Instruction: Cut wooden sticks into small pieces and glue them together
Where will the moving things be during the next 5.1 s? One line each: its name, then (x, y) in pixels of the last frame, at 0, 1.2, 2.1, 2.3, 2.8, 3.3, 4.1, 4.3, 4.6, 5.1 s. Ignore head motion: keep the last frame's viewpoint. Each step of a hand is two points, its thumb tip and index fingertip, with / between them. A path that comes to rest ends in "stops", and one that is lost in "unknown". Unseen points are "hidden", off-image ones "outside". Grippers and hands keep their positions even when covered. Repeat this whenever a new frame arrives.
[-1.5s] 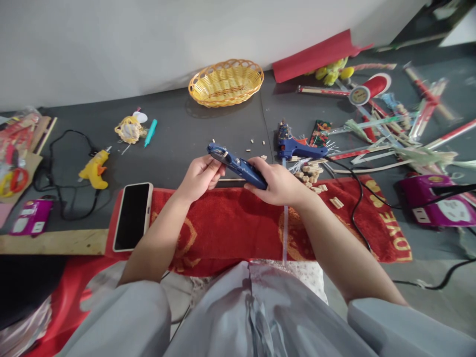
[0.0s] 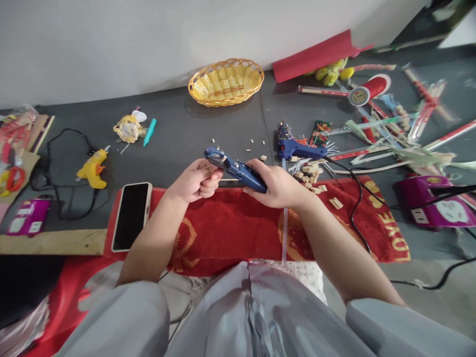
blue cutting pliers: (236, 170) (237, 161) (239, 164) (238, 163) (240, 162) (250, 147) (248, 142) (241, 133) (224, 130) (220, 126)
thin wooden stick: hidden hidden hidden hidden (221, 159) (211, 152) (214, 165) (214, 168) stops
left hand: (223, 166)/(210, 179) (222, 157)/(220, 172) (225, 160)/(217, 174) (225, 160)/(217, 174) (225, 159)/(216, 173) (211, 154)/(212, 163) (218, 164)/(217, 167) (218, 164)/(219, 166) (219, 167)/(221, 165) (221, 168)/(223, 166)
right hand: (246, 190)/(244, 173) (246, 188)/(246, 161) (247, 188)/(245, 171) (247, 187)/(245, 170) (244, 188)/(246, 178) (246, 174)/(252, 163) (247, 169)/(261, 151) (239, 158)/(257, 139) (224, 148)/(239, 130) (222, 141)/(234, 122)

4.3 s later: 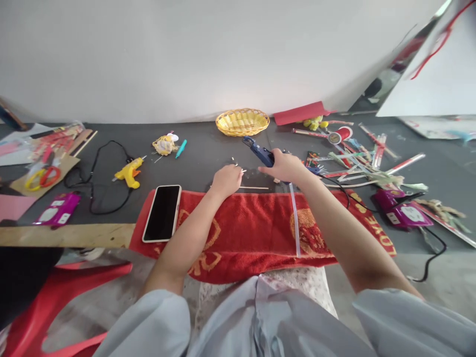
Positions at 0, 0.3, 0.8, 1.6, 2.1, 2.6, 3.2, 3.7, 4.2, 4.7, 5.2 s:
blue cutting pliers: (260, 152) (244, 151) (238, 148) (243, 149) stops
blue hot glue gun: (294, 165) (294, 165) (294, 165) (294, 165) (294, 165) (294, 165) (294, 165) (294, 165) (293, 164) (294, 161) (302, 148)
thin wooden stick: (242, 173) (237, 175) (236, 176) (239, 174) (242, 174) (243, 173) (251, 170) (261, 169) stops
left hand: (241, 173)/(239, 176) (241, 175)/(240, 176) (242, 176)/(242, 177) (244, 176)/(244, 179) (244, 177)/(244, 179) (243, 175)/(241, 178) (243, 174)/(239, 179) (249, 175)/(245, 178) (249, 165)/(248, 162) (231, 149)/(254, 150) (231, 145)/(257, 147)
right hand: (259, 169)/(271, 157) (244, 163)/(255, 151) (239, 159)/(249, 147) (241, 155)/(248, 141) (241, 155)/(246, 139) (264, 142)/(267, 145) (316, 146)/(309, 153) (307, 162)/(303, 157) (300, 170)/(299, 163) (301, 168)/(301, 158) (304, 162)/(306, 148)

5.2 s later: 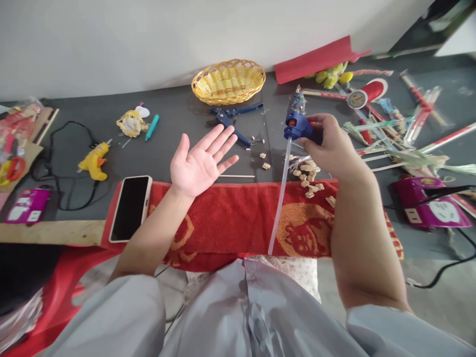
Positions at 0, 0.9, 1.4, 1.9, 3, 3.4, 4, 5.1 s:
blue hot glue gun: (298, 121) (296, 122) (291, 126) (285, 129) (301, 120) (297, 122) (285, 134) (298, 123)
small cut wooden piece: hidden hidden hidden hidden (225, 152) (225, 153) (230, 156) (218, 145)
left hand: (185, 128)/(227, 127) (201, 154)/(212, 146) (205, 160)/(209, 161) (208, 159)/(210, 162) (222, 161)/(224, 161) (227, 162)/(229, 161) (232, 155)/(230, 156) (218, 142)/(213, 143)
right hand: (300, 142)/(306, 121) (279, 144)/(280, 142) (274, 142)/(279, 152) (270, 145)/(275, 153) (296, 131)/(289, 140) (299, 141)/(292, 140) (279, 156)/(275, 154) (286, 152)/(282, 147)

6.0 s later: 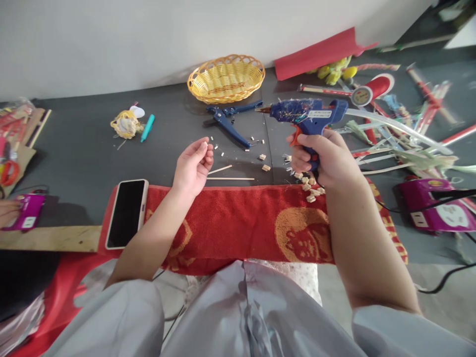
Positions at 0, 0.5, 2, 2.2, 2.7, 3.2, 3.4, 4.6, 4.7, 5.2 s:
blue hot glue gun: (309, 116) (322, 110) (296, 125) (296, 125) (291, 129) (297, 126) (297, 127) (280, 153) (280, 153) (289, 135)
small cut wooden piece: (207, 142) (220, 151) (214, 144) (212, 144) (206, 141) (201, 139) (200, 139) (220, 152) (220, 152) (213, 145)
left hand: (209, 143)/(207, 140) (220, 148)/(216, 148) (215, 146)/(212, 141) (214, 145)/(209, 145) (209, 142)/(204, 142) (204, 138)/(199, 138) (205, 138)/(200, 138) (222, 152)/(216, 150) (222, 152)/(216, 152) (214, 145)/(209, 143)
right hand: (295, 139)/(292, 142) (304, 135)/(301, 139) (283, 141)/(281, 150) (281, 140)/(279, 151) (280, 136)/(282, 155) (275, 149)/(285, 156) (273, 149)/(286, 157) (257, 170)/(274, 187) (257, 171)/(274, 187) (274, 156)/(275, 167)

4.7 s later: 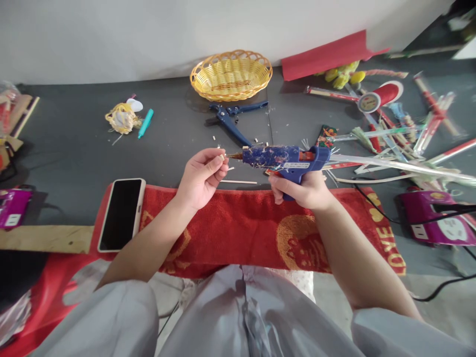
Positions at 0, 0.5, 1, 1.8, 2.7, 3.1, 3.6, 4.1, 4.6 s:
blue hot glue gun: (289, 161) (300, 142) (298, 141) (291, 147) (282, 154) stops
small cut wooden piece: (225, 156) (217, 147) (217, 147) (227, 156) stops
left hand: (227, 156)/(220, 154) (218, 147)/(213, 144) (219, 150)/(213, 147) (230, 159)/(225, 155) (228, 161)/(225, 154) (228, 159)/(223, 153) (229, 160)/(220, 150) (230, 162)/(219, 151) (233, 166)/(222, 157)
right hand: (264, 178)/(280, 195) (283, 164)/(282, 174) (286, 162)/(283, 173) (278, 168)/(276, 177) (270, 174)/(269, 183) stops

